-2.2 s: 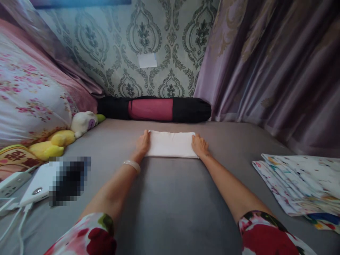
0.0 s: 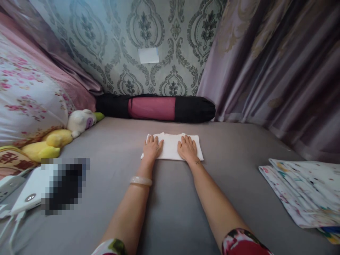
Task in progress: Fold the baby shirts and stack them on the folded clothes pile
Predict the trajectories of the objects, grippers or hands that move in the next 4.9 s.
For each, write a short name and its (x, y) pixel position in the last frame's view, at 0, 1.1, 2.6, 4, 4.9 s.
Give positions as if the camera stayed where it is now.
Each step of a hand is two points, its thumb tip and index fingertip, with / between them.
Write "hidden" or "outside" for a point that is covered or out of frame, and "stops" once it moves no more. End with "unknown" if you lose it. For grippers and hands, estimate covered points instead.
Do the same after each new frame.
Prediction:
left hand: (162, 141)/(158, 138) (163, 141)/(158, 138) (157, 142)/(157, 138) (140, 139)/(142, 134) (148, 137)/(151, 131)
right hand: (180, 142)/(182, 136) (182, 142)/(184, 137) (170, 146)/(171, 139) (149, 142)/(152, 136) (157, 140)/(159, 134)

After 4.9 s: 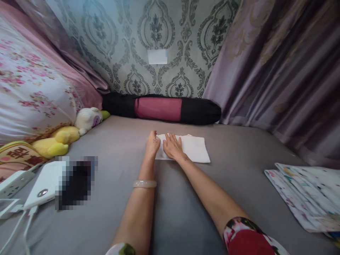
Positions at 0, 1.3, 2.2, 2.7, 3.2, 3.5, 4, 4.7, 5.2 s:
white baby shirt: (182, 148) (182, 148) (182, 148) (182, 148) (180, 147) (180, 148) (180, 147) (191, 142) (190, 164)
left hand: (155, 137)/(157, 132) (175, 145)/(173, 140) (174, 141)/(171, 137) (172, 141)/(167, 137) unknown
right hand: (164, 140)/(165, 135) (184, 146)/(185, 139) (186, 141)/(187, 136) (190, 140)/(192, 137) (198, 142)/(192, 141) (195, 143)/(195, 142) (198, 141)/(196, 140) (217, 137)/(211, 133) (220, 167)/(212, 164)

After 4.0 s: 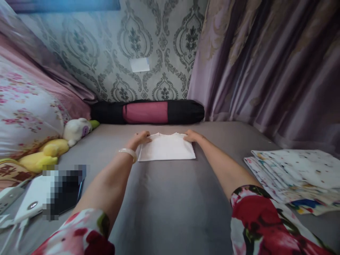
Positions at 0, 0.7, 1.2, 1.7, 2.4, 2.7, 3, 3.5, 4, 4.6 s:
white baby shirt: (167, 146) (173, 139) (174, 158) (173, 164) stops
left hand: (151, 140)/(150, 138) (148, 134)/(151, 132) (144, 158)/(150, 156) (140, 177)/(151, 172) (172, 160)/(169, 152) (172, 160)/(170, 153) (173, 157)/(171, 152) (174, 157)/(173, 151) (170, 157)/(167, 151) (159, 154)/(154, 149)
right hand: (185, 139)/(184, 138) (198, 132)/(193, 130) (203, 159)/(196, 157) (206, 177)/(196, 173) (174, 162)/(172, 153) (175, 162)/(172, 153) (177, 159)/(173, 150) (177, 159)/(175, 151) (181, 156)/(181, 149) (189, 154)/(191, 148)

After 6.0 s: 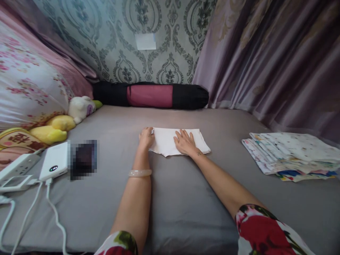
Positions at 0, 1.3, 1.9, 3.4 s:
left hand: (152, 134)/(154, 129) (145, 135)/(147, 129) (145, 134)/(147, 127) (175, 137)/(172, 134)
right hand: (174, 138)/(176, 132) (151, 136)/(152, 130) (149, 141)/(151, 134) (178, 138)/(178, 132)

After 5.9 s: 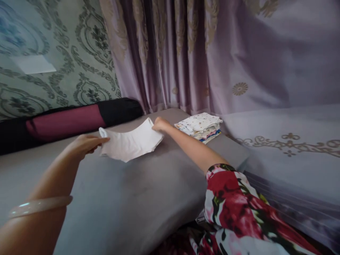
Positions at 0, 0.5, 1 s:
white baby shirt: (131, 143) (178, 118) (199, 116)
left hand: (109, 140)/(101, 144) (163, 116)/(158, 120) (188, 117)/(184, 121)

